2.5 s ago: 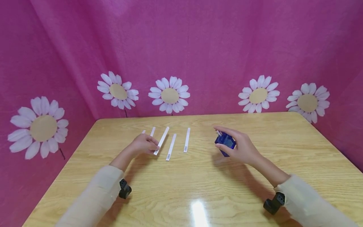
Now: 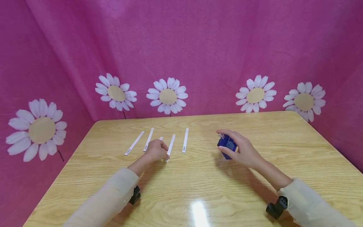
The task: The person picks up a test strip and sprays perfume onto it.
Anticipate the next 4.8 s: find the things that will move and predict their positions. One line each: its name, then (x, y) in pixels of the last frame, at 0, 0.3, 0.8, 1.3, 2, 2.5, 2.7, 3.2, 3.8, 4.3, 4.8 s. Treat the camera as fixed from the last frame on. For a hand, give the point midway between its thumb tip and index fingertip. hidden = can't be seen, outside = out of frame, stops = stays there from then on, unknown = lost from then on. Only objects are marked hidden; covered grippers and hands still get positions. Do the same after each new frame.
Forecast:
blue perfume bottle: (227, 146) (228, 147) (229, 148) (229, 148) (228, 148) (223, 146) (221, 146) (212, 143) (211, 144) (211, 146) (214, 145)
right hand: (219, 138) (221, 139) (221, 140) (221, 141) (220, 140) (215, 139) (213, 139) (205, 137) (202, 137) (202, 139) (205, 138)

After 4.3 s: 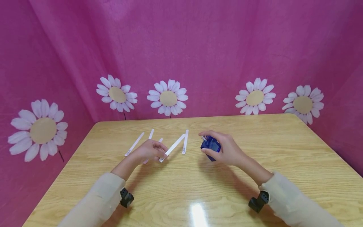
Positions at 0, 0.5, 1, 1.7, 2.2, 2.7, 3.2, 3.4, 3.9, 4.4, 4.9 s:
blue perfume bottle: (211, 147) (214, 146) (219, 146) (221, 147) (222, 148) (226, 149) stops
white paper test strip: (172, 148) (173, 147) (168, 146) (167, 144) (169, 135) stops
white paper test strip: (185, 142) (185, 142) (185, 142) (185, 142) (185, 142) (185, 142) (186, 140) (187, 140) (188, 142) (189, 141) (193, 143)
left hand: (170, 152) (171, 152) (169, 150) (169, 145) (176, 144) (185, 145) (188, 148) stops
right hand: (202, 141) (205, 140) (211, 140) (212, 141) (214, 142) (218, 142) stops

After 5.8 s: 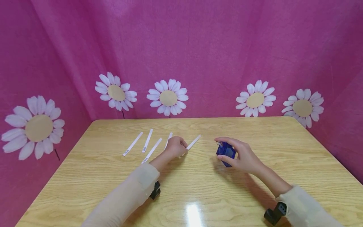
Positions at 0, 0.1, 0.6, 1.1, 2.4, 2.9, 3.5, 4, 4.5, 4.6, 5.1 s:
blue perfume bottle: (226, 153) (226, 153) (226, 154) (224, 153) (219, 149) (219, 148) (219, 146) (222, 145) (225, 144) stops
white paper test strip: (192, 144) (192, 144) (191, 145) (190, 147) (188, 149) (187, 149) (187, 149) (186, 149) (184, 147) (184, 148) (184, 151)
left hand: (189, 148) (189, 148) (188, 150) (187, 152) (185, 155) stops
right hand: (218, 147) (218, 147) (217, 147) (216, 147) (211, 142) (210, 141) (212, 138) (214, 137) (218, 136) stops

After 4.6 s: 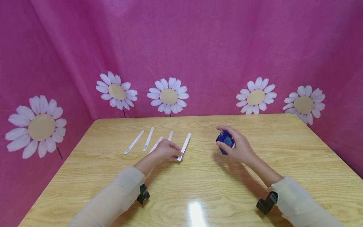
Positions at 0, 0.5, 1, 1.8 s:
right hand: (218, 134) (220, 135) (222, 133) (227, 136)

